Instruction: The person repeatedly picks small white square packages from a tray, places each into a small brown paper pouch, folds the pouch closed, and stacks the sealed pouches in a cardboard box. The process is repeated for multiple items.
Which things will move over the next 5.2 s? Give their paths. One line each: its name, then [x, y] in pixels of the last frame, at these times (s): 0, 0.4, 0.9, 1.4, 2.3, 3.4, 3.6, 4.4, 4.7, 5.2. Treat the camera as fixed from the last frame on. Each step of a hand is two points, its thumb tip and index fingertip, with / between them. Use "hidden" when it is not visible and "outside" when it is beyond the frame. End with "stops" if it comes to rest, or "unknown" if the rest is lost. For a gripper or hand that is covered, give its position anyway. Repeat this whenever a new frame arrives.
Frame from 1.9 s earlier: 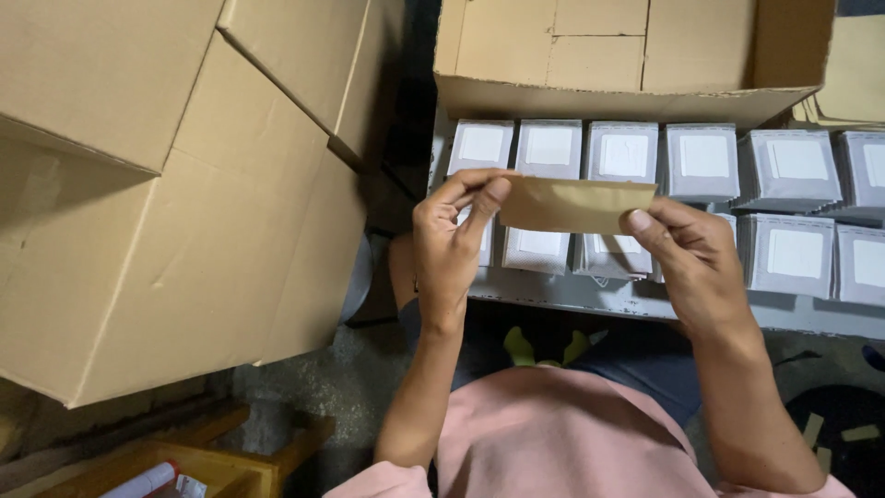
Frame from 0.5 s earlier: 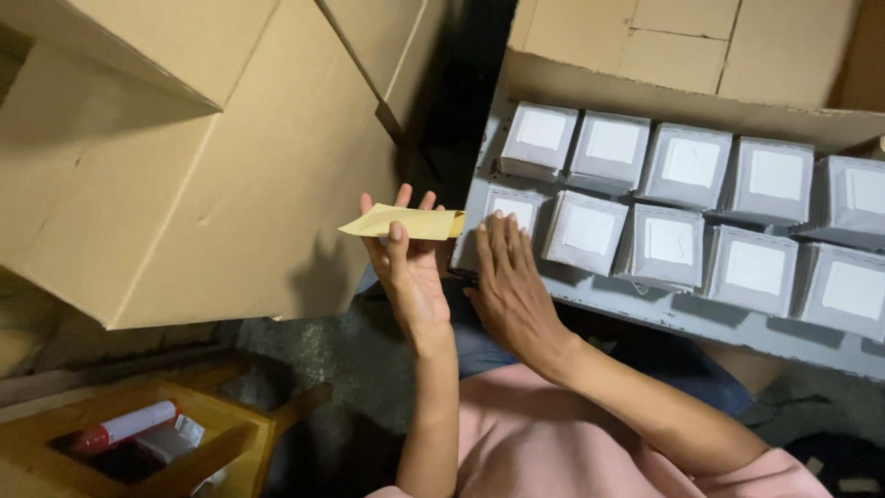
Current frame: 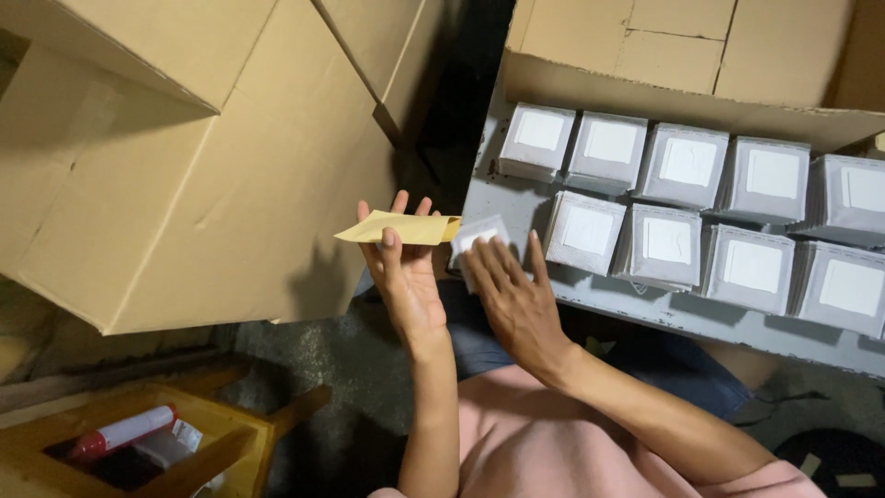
brown paper pouch: [400, 228] [395, 228] [494, 211] [517, 217] [526, 236] [681, 222] [688, 222] [638, 184] [695, 194] outside
white square sachet: [483, 249] [534, 274] [592, 238] [599, 244] hidden hidden hidden hidden hidden hidden
left hand: [385, 230]/[360, 203] [365, 232]/[357, 201] [481, 200]/[456, 179] [513, 210]/[470, 184] [505, 228]/[483, 202] [618, 263]/[605, 277] [625, 264]/[607, 241] [597, 176]/[597, 187] [663, 184]/[656, 179] [674, 16]/outside
right hand: [481, 284]/[466, 250] [537, 279]/[527, 264] [591, 244]/[610, 238] [589, 239]/[591, 228] [582, 266]/[600, 241] [719, 213]/[726, 223] [723, 206]/[723, 196] [668, 242]/[663, 223] [714, 203]/[708, 171] outside

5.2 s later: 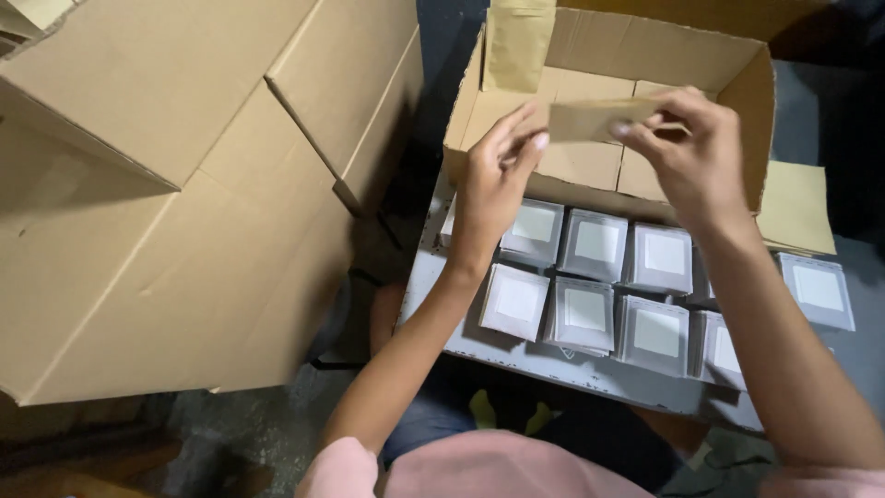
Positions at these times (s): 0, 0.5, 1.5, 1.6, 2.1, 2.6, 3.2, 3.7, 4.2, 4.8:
brown paper pouch: [602, 120] [546, 72] [522, 46] [524, 48] [540, 52] stops
brown paper pouch: [796, 206] [796, 206] [796, 206] [796, 206] [796, 206] [796, 206] [796, 206] [843, 209] [628, 280] [598, 298]
left hand: [544, 138]/[533, 104] [520, 78]/[509, 45] [512, 79]/[499, 42] [509, 78]/[497, 46] [518, 73]/[515, 47] [521, 152]/[525, 119] [528, 149]/[529, 124] [538, 147]/[547, 126] [607, 258]/[594, 243] [576, 271]/[567, 257]
right hand: [613, 128]/[624, 116] [568, 68]/[584, 59] [556, 49]/[555, 38] [555, 56]/[554, 41] [635, 56]/[633, 28] [803, 201]/[805, 185] [764, 234]/[782, 213] outside [724, 269]/[700, 263] [631, 300]/[645, 279]

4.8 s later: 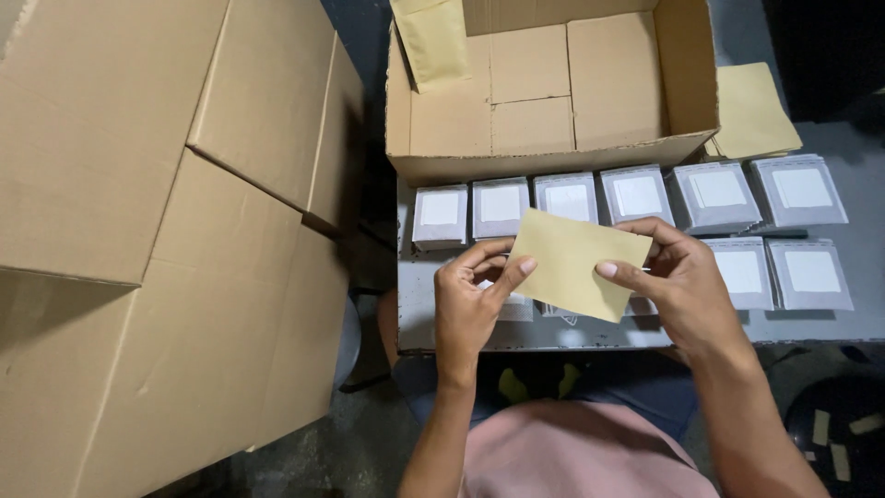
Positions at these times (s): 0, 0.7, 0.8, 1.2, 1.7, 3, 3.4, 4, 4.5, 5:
brown paper pouch: [578, 264] [586, 298] [583, 297] [520, 247] [517, 265] [538, 305] [528, 340] [514, 359] [522, 348] [435, 342]
left hand: [532, 262]/[524, 246] [513, 267]/[520, 238] [532, 283]/[525, 242] [478, 262]/[469, 270] [467, 262]/[471, 267] [486, 312]/[490, 305] [470, 334]/[474, 334] [453, 373]/[458, 353] [459, 357]/[439, 328] [438, 375]/[394, 300]
right hand: [599, 270]/[610, 243] [588, 287]/[600, 287] [594, 272]/[596, 271] [587, 263]/[598, 238] [576, 279]/[585, 255] [589, 321]/[572, 288] [581, 350]/[552, 333] [568, 373]/[540, 352] [575, 372]/[546, 348] [470, 416]/[455, 353]

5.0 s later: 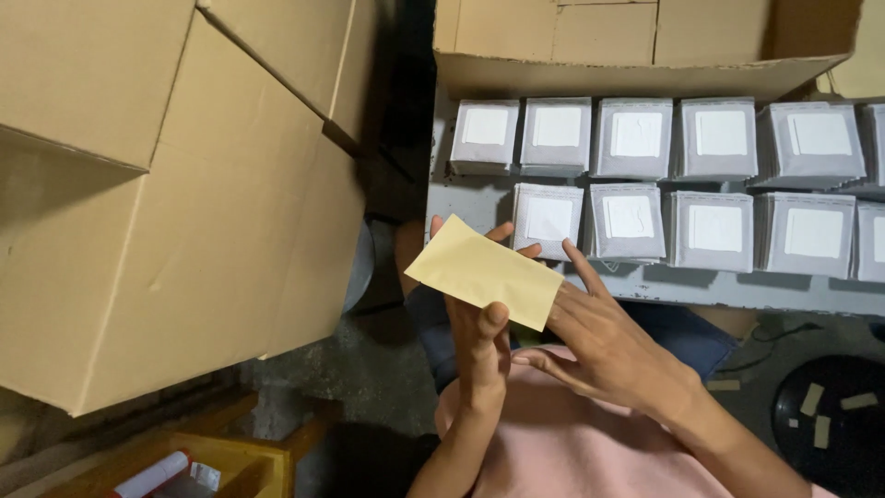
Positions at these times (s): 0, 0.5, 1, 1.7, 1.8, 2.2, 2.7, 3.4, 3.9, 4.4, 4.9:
brown paper pouch: [485, 273] [477, 260] [437, 244] [436, 244] [441, 245] [471, 252] [466, 251] [471, 251] [482, 251] stops
white square sachet: [548, 220] [548, 220] [546, 219] [572, 224] [598, 218] [582, 259] [568, 268] [561, 265] [554, 269] [545, 267] hidden
left hand: [499, 309]/[439, 220] [485, 285]/[435, 219] [428, 254]/[395, 222] [422, 247]/[391, 227] [424, 246]/[396, 228] [449, 247]/[432, 227] [452, 252]/[432, 227] [469, 257]/[421, 227] [472, 254]/[434, 228] [469, 252]/[440, 226] [471, 258]/[466, 224]
right hand: [517, 357]/[509, 287] [513, 344]/[511, 290] [537, 281]/[526, 233] [598, 238]/[596, 220] [635, 229]/[627, 212] [573, 271]/[593, 257] [573, 274]/[576, 267] [578, 261]/[572, 258] [575, 267]/[563, 264] [556, 267]/[558, 250] [534, 286]/[552, 248]

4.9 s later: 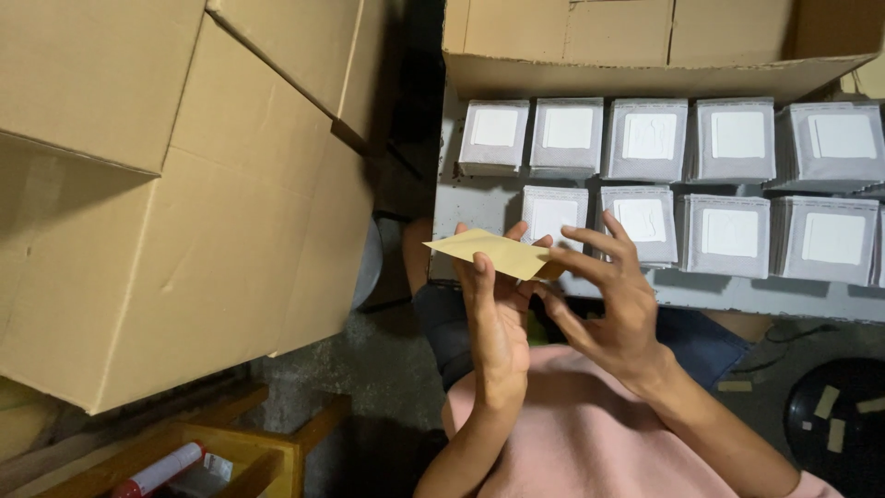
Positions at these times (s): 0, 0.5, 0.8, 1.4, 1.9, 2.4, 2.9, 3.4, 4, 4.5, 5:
brown paper pouch: [492, 255] [580, 233] [606, 222] [508, 226] [575, 194] outside outside outside outside outside outside
left hand: [477, 261]/[472, 225] [509, 284]/[510, 228] [548, 274]/[547, 307] [467, 216]/[481, 218] [523, 186]/[528, 197] outside outside outside outside outside [579, 27]/[579, 6]
right hand: [541, 290]/[560, 252] [621, 236]/[630, 223] [642, 191]/[642, 179] [544, 265]/[550, 283] [609, 210]/[608, 181] outside outside outside outside outside outside

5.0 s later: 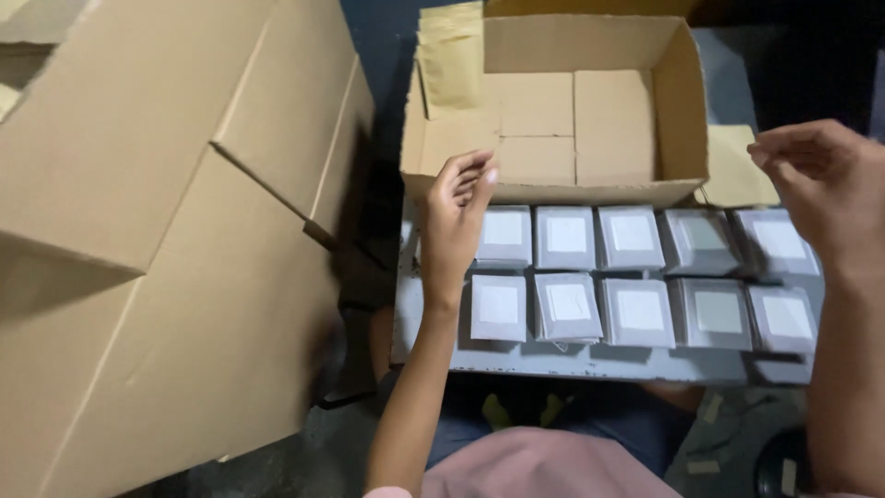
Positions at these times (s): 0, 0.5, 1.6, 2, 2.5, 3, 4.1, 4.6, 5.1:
brown paper pouch: [736, 165] [736, 165] [789, 172] [598, 290] [551, 311] [550, 298] [517, 315] [517, 325] [525, 337]
left hand: [492, 171]/[493, 156] [509, 249]/[506, 229] [544, 319]/[539, 291] [564, 322]/[553, 297] [495, 320]/[505, 329] [537, 340]/[519, 323] [480, 326]/[479, 341] [470, 322]/[474, 334] [487, 343]/[482, 347]
right hand: [757, 150]/[761, 143] [726, 211]/[726, 175] [819, 193]/[814, 179] [641, 311]/[669, 274] [604, 324]/[601, 321] [560, 355]/[571, 348] [565, 330]/[571, 322] [565, 343]/[579, 323] [556, 341]/[574, 332]

